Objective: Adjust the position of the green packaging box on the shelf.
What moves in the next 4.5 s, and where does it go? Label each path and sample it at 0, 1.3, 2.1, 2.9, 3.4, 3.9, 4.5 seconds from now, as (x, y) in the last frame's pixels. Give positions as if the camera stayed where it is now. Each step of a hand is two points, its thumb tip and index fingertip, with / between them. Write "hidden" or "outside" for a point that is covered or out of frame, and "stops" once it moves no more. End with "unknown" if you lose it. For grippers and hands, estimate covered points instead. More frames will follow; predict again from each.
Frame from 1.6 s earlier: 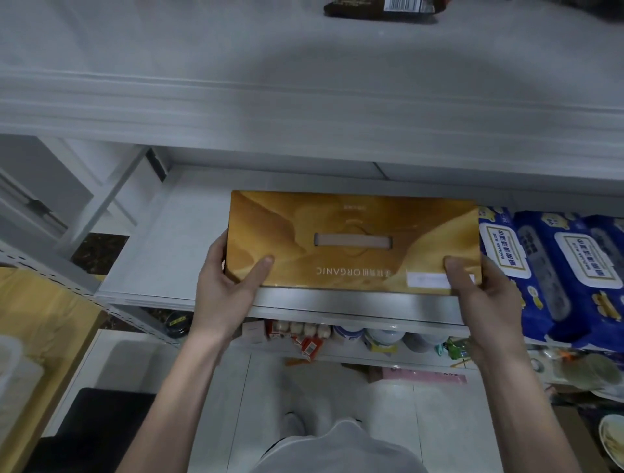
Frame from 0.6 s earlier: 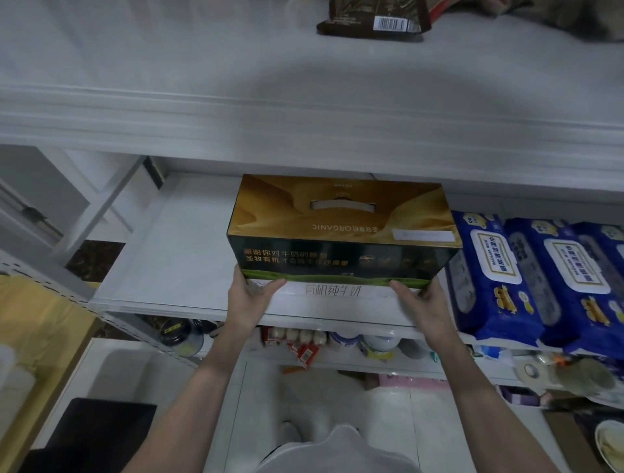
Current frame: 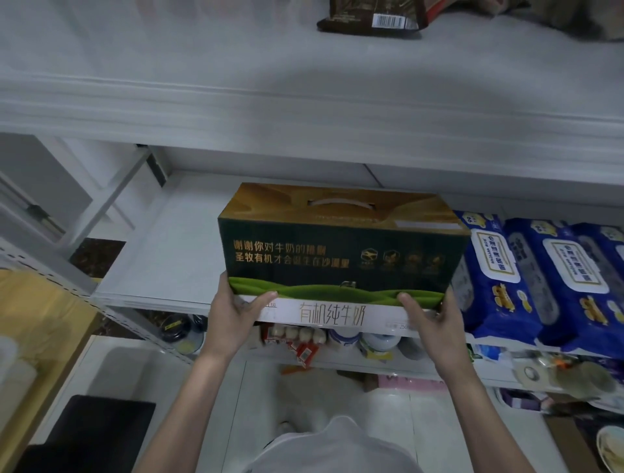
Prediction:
green and gold milk carton box: (341, 258) (339, 254) (343, 253) (344, 230) (343, 263) (340, 235) (340, 234)
left hand: (275, 295)/(251, 269) (273, 246)/(260, 244) (273, 273)/(250, 258) (261, 235)/(252, 221) (274, 301)/(240, 274) (286, 279)/(253, 262) (281, 204)/(256, 225)
right hand: (402, 299)/(420, 277) (406, 247)/(413, 249) (415, 284)/(426, 278) (431, 244)/(435, 229) (414, 311)/(429, 284) (398, 287)/(414, 271) (401, 211)/(416, 231)

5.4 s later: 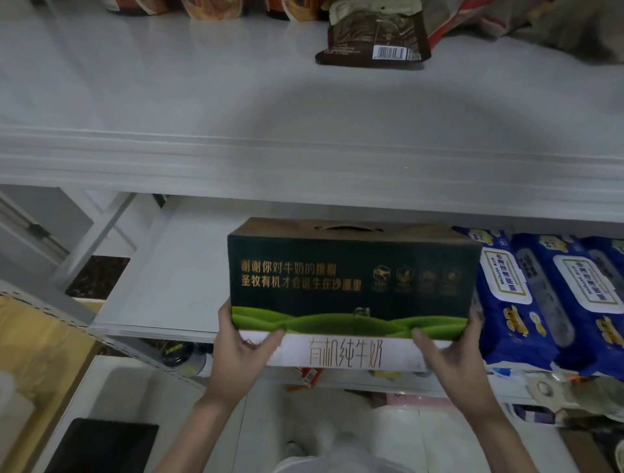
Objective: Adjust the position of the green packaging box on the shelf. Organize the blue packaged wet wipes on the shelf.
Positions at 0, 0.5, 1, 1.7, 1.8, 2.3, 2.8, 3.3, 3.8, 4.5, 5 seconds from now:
green and gold milk carton box: (352, 294) (350, 269) (350, 267) (350, 252) (350, 251) (343, 248) stops
blue wet wipes pack: (508, 295) (508, 295) (508, 295) (508, 295) (508, 295) (508, 295) (508, 295) (508, 295) (508, 295) (514, 303) (567, 332)
left hand: (280, 335)/(252, 299) (295, 326)/(252, 286) (278, 315)/(232, 288) (289, 281)/(260, 259) (284, 286)/(259, 267) (305, 367)/(302, 360) (424, 444)/(409, 426) outside/(505, 466) (494, 348)/(482, 341) (509, 288)/(495, 295) (589, 367)/(536, 325)
right hand: (415, 337)/(445, 296) (393, 329)/(421, 300) (403, 319)/(440, 295) (399, 287)/(430, 270) (400, 296)/(430, 272) (400, 363)/(400, 349) (529, 468)/(524, 447) outside (563, 346)/(559, 333) (528, 296)/(529, 295) (600, 352)/(579, 324)

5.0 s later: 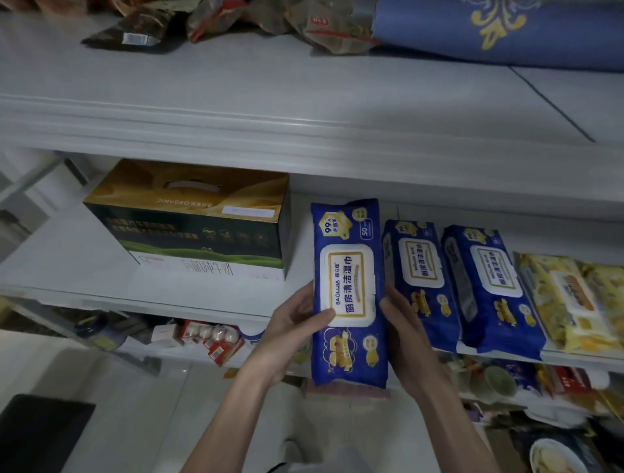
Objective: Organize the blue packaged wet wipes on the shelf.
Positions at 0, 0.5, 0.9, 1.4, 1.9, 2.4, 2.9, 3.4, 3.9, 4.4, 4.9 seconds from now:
blue wet wipes pack: (348, 293) (350, 306) (346, 310) (342, 306) (346, 304) (342, 301) (351, 300) (351, 298) (345, 295) (353, 306) (350, 301)
left hand: (336, 315)/(327, 287) (336, 337)/(322, 302) (338, 348)/(327, 315) (328, 319)/(313, 301) (333, 314)/(325, 290) (332, 310)/(314, 285) (328, 320)/(318, 285) (331, 318)/(319, 287) (329, 316)/(311, 278) (335, 315)/(322, 281) (337, 307)/(324, 276)
right hand: (363, 307)/(371, 289) (375, 331)/(373, 306) (374, 331)/(366, 308) (349, 323)/(353, 301) (360, 320)/(358, 302) (364, 309)/(370, 286) (371, 319)/(377, 286) (372, 322)/(378, 287) (335, 315)/(358, 283) (368, 319)/(379, 280) (379, 293)/(360, 282)

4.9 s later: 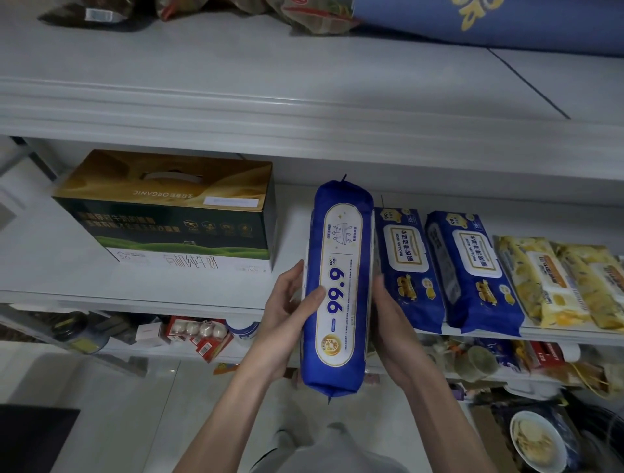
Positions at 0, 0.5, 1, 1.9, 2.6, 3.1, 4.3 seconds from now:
blue wet wipes pack: (337, 288) (354, 268) (352, 248) (340, 278) (330, 280) (324, 285) (325, 254)
left hand: (325, 293)/(311, 264) (316, 308)/(308, 267) (310, 298)/(305, 253) (310, 247)/(327, 258) (321, 296)/(303, 271) (315, 301)/(300, 279) (312, 278)/(307, 264)
right hand: (366, 278)/(347, 268) (372, 304)/(362, 257) (364, 292)/(363, 264) (365, 259)/(345, 257) (340, 300)/(338, 290) (335, 302)/(332, 296) (368, 290)/(374, 276)

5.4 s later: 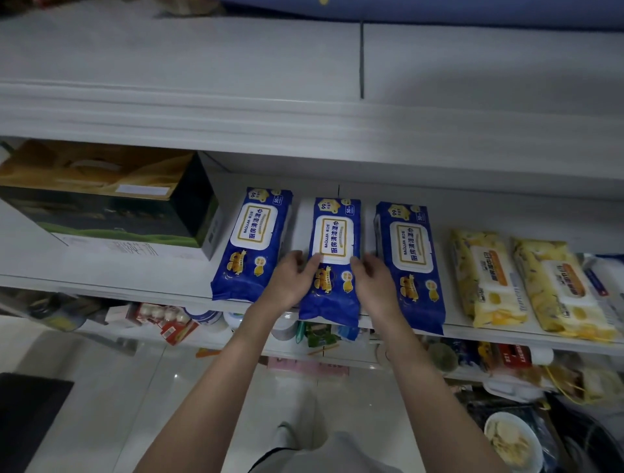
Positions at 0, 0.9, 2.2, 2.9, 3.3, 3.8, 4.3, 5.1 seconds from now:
blue wet wipes pack: (331, 259) (324, 280) (313, 303) (318, 297) (318, 299) (320, 307) (327, 300) (323, 296)
left hand: (320, 253)/(308, 252) (306, 305)/(298, 291) (293, 321)/(284, 298) (299, 325)/(295, 287) (299, 326)/(293, 290) (291, 325)/(278, 291) (298, 321)/(298, 291) (305, 310)/(287, 281)
right hand: (348, 251)/(349, 260) (343, 295)/(351, 276) (320, 328)/(327, 302) (325, 327)/(330, 299) (325, 328)/(332, 299) (325, 321)/(338, 294) (347, 320)/(345, 292) (322, 306)/(338, 281)

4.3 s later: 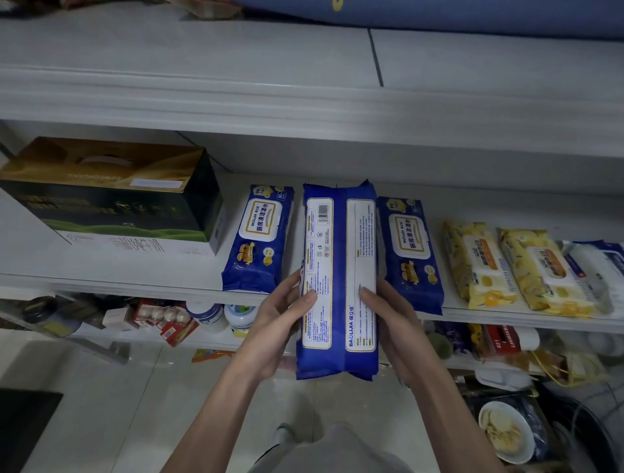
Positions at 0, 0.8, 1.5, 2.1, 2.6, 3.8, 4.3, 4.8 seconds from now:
blue wet wipes pack: (339, 280) (336, 276) (337, 281) (344, 249) (349, 261) (345, 276) (336, 274) (333, 278)
left hand: (316, 298)/(311, 274) (320, 289)/(301, 264) (319, 279)/(309, 262) (307, 271)/(309, 256) (315, 304)/(307, 267) (308, 247)/(319, 241) (316, 241)/(313, 232) (312, 297)/(312, 285)
right hand: (359, 296)/(355, 274) (337, 283)/(347, 265) (357, 283)/(350, 273) (368, 271)/(356, 253) (371, 291)/(364, 256) (375, 255)/(351, 256) (405, 235)/(351, 253) (346, 288)/(335, 286)

